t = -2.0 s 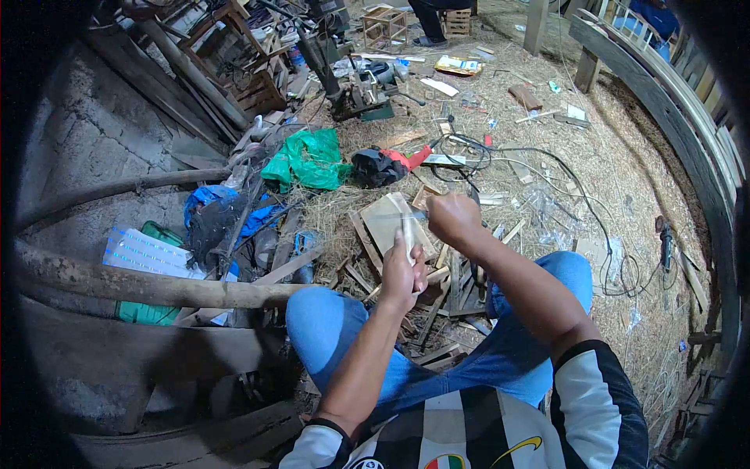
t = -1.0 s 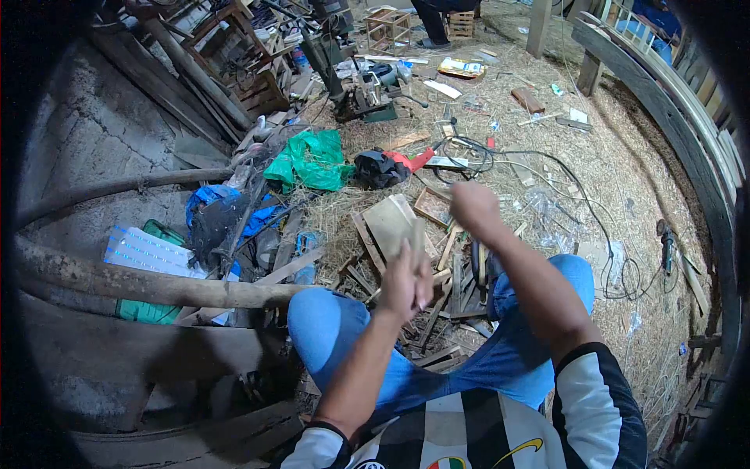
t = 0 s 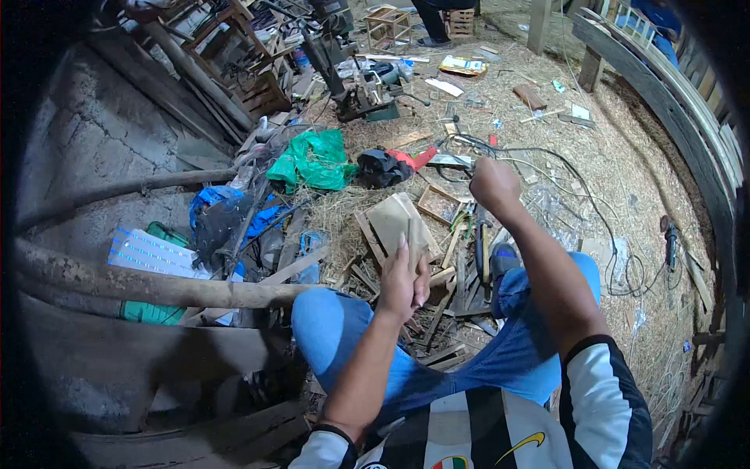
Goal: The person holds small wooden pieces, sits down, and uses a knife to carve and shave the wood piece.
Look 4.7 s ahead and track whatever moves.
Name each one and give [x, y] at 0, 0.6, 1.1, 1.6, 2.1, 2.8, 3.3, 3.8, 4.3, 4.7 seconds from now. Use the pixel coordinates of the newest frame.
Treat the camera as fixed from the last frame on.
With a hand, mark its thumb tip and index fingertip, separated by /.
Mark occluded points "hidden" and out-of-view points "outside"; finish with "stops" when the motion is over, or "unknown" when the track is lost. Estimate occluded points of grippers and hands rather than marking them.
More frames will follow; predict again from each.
carving knife with steel blade: [459, 169] [397, 245] [418, 179] [406, 227] [394, 254] [396, 253] [397, 253] [422, 213] [399, 246] [455, 181]
small wooden stick: [414, 244] [397, 236] [411, 247] [398, 235] [400, 237] [395, 241] [401, 240] [399, 243] [405, 238] [417, 249]
left hand: [397, 238]/[421, 267] [385, 235]/[408, 252] [398, 234]/[419, 251] [388, 236]/[409, 258] [387, 238]/[412, 258] [384, 239]/[407, 256] [390, 240]/[414, 261] [388, 239]/[410, 258] [394, 238]/[415, 256] [405, 251]/[425, 270]
right hand: [482, 178]/[481, 179] [422, 233]/[426, 231] [409, 205]/[408, 218] [431, 223]/[437, 220] [420, 245]/[430, 238] [428, 249]/[432, 243] [428, 244]/[432, 240] [448, 213]/[450, 213] [432, 237]/[436, 239] [473, 192]/[474, 194]

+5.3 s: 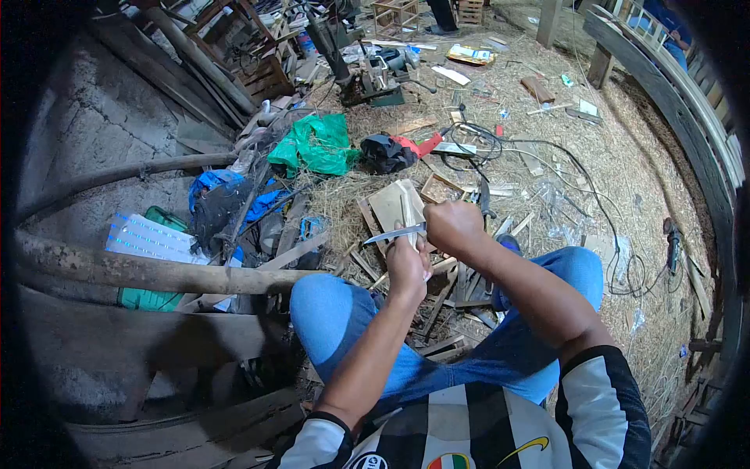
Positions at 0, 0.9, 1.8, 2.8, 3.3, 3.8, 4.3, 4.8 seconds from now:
carving knife with steel blade: [402, 232] [399, 230] [400, 230] [434, 179] [403, 227] [461, 198] [450, 182] [413, 226]
small wooden stick: [409, 224] [413, 227] [411, 225] [410, 225] [417, 226] [405, 227] [429, 233] [412, 225]
left hand: [397, 223]/[420, 245] [401, 226]/[424, 246] [399, 225]/[419, 247] [397, 227]/[420, 247] [406, 227]/[426, 247] [389, 230]/[416, 250] [409, 232]/[429, 258] [397, 231]/[424, 240]
right hand: [435, 225]/[439, 226] [435, 229]/[438, 225] [434, 232]/[437, 227] [463, 194]/[464, 195] [437, 225]/[440, 224] [480, 186]/[479, 184] [468, 192]/[468, 191] [443, 214]/[449, 210]

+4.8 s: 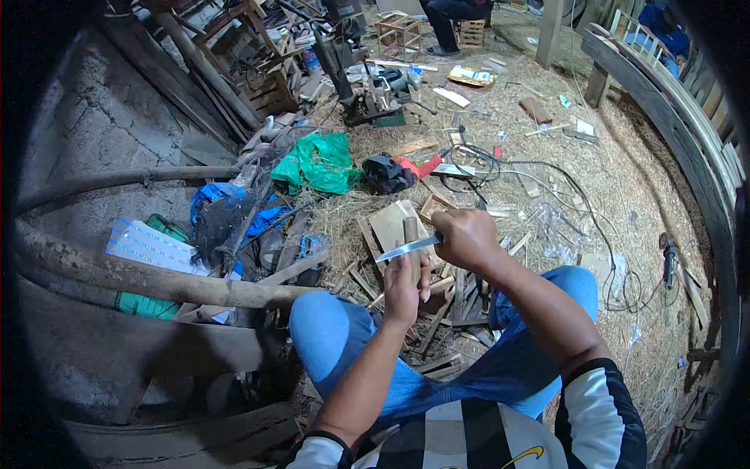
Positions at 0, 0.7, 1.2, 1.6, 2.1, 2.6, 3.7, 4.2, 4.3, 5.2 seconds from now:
carving knife with steel blade: [414, 246] [432, 232] [396, 279] [391, 277] [394, 269] [464, 173] [410, 245] [405, 274] [400, 278] [424, 243]
small wooden stick: [412, 245] [408, 240] [394, 261] [394, 262] [395, 262] [391, 280] [394, 251] [393, 257] [397, 259] [391, 264]
left hand: [399, 250]/[424, 260] [391, 246]/[423, 248] [381, 242]/[394, 261] [381, 245]/[396, 269] [385, 249]/[397, 253] [393, 270]/[378, 254] [386, 248]/[402, 248] [385, 242]/[402, 264] [389, 243]/[404, 270] [394, 257]/[388, 246]
right hand: [442, 235]/[448, 231] [415, 249]/[420, 236] [430, 267]/[436, 256] [428, 269]/[435, 260] [429, 260]/[436, 258] [478, 196]/[479, 197] [408, 256]/[412, 238] [435, 263]/[439, 255] [432, 265]/[436, 256] [440, 243]/[447, 244]

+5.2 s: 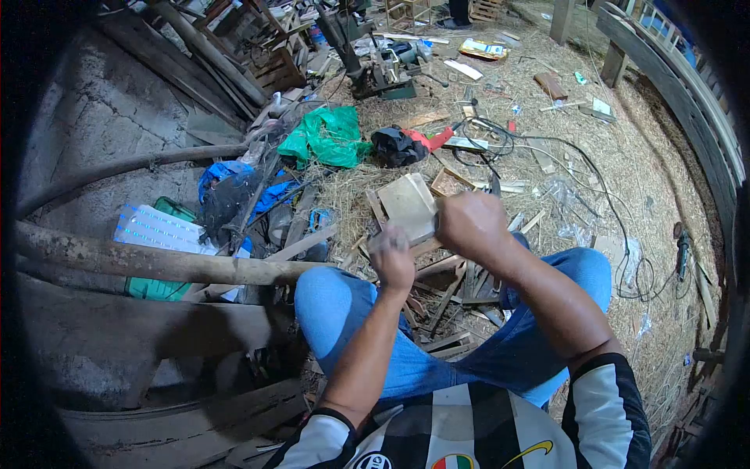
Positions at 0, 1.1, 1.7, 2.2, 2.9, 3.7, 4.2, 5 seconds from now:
carving knife with steel blade: [431, 218] [393, 259] [420, 199] [415, 204] [439, 188] [446, 170] [435, 182] [444, 154]
small wooden stick: [396, 239] [400, 246] [385, 256] [361, 242] [388, 235] [374, 215] [376, 217] [415, 221]
left hand: [400, 232]/[393, 221] [399, 236]/[386, 223] [385, 241]/[380, 228] [342, 227]/[351, 246] [359, 226]/[384, 227] [337, 218]/[354, 206] [347, 216]/[359, 200] [402, 220]/[431, 216]
right hand: [448, 218]/[456, 219] [426, 246]/[437, 240] [451, 201]/[459, 200] [397, 241]/[404, 234] [410, 217]/[406, 222] [411, 218]/[413, 208] [406, 238]/[411, 218] [427, 182]/[422, 179]

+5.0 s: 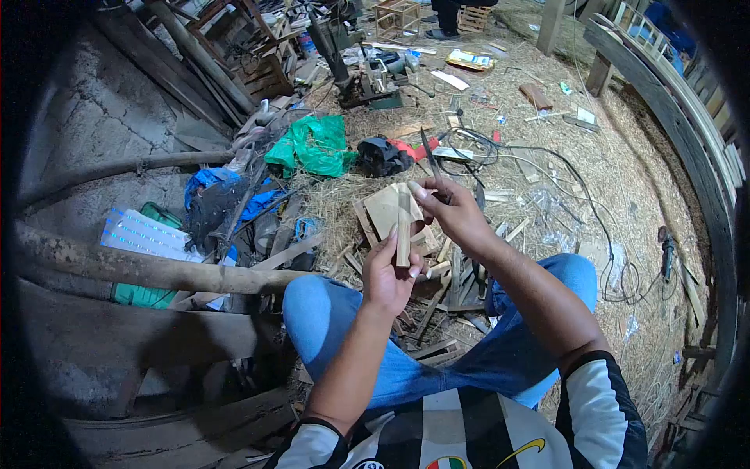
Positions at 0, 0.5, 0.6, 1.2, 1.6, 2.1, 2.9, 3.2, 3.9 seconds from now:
carving knife with steel blade: [432, 164] [428, 182] [426, 184] [391, 251] [401, 229] [393, 248] [395, 242] [454, 163] [393, 244]
left hand: [391, 229]/[419, 225] [402, 238]/[418, 249] [391, 235]/[408, 247] [373, 232]/[401, 254] [379, 231]/[403, 253] [377, 234]/[407, 249] [387, 231]/[412, 251] [398, 240]/[423, 262] [392, 236]/[414, 249]
right hand: [415, 191]/[410, 189] [413, 205]/[425, 204] [421, 207]/[436, 202] [424, 244]/[432, 239] [435, 216]/[442, 217] [423, 240]/[431, 237] [429, 227]/[436, 228] [468, 184]/[473, 189] [414, 244]/[436, 236]

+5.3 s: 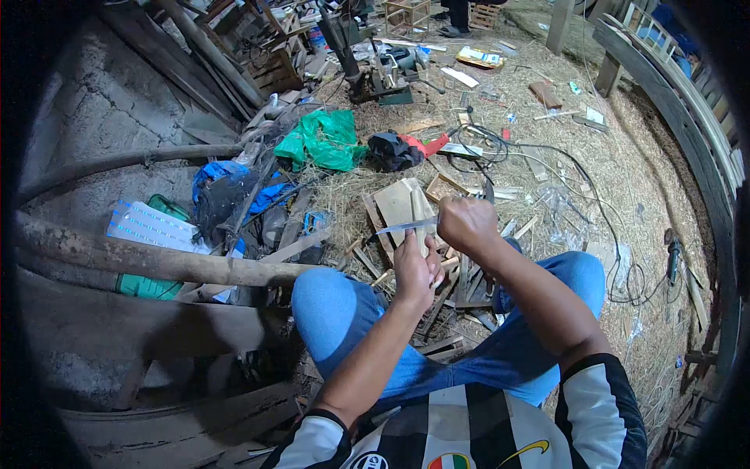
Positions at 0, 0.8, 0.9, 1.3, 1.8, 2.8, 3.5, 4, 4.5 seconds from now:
carving knife with steel blade: [414, 224] [408, 237] [409, 239] [422, 219] [469, 171] [426, 225] [411, 231] [455, 187] [414, 231]
small wooden stick: [418, 222] [411, 226] [413, 225] [419, 230] [438, 239] [416, 229] stops
left hand: [407, 227]/[431, 241] [400, 228]/[424, 241] [402, 227]/[425, 242] [409, 228]/[429, 244] [422, 237]/[443, 261] [403, 228]/[429, 248] [412, 228]/[433, 242] [410, 229]/[439, 236] [416, 227]/[434, 241]
right hand: [447, 214]/[454, 217] [438, 237]/[446, 231] [439, 238]/[447, 232] [455, 217]/[460, 218] [485, 180]/[490, 181] [450, 221]/[457, 221] [436, 237]/[451, 229] [476, 193]/[479, 194] [436, 235]/[450, 228]

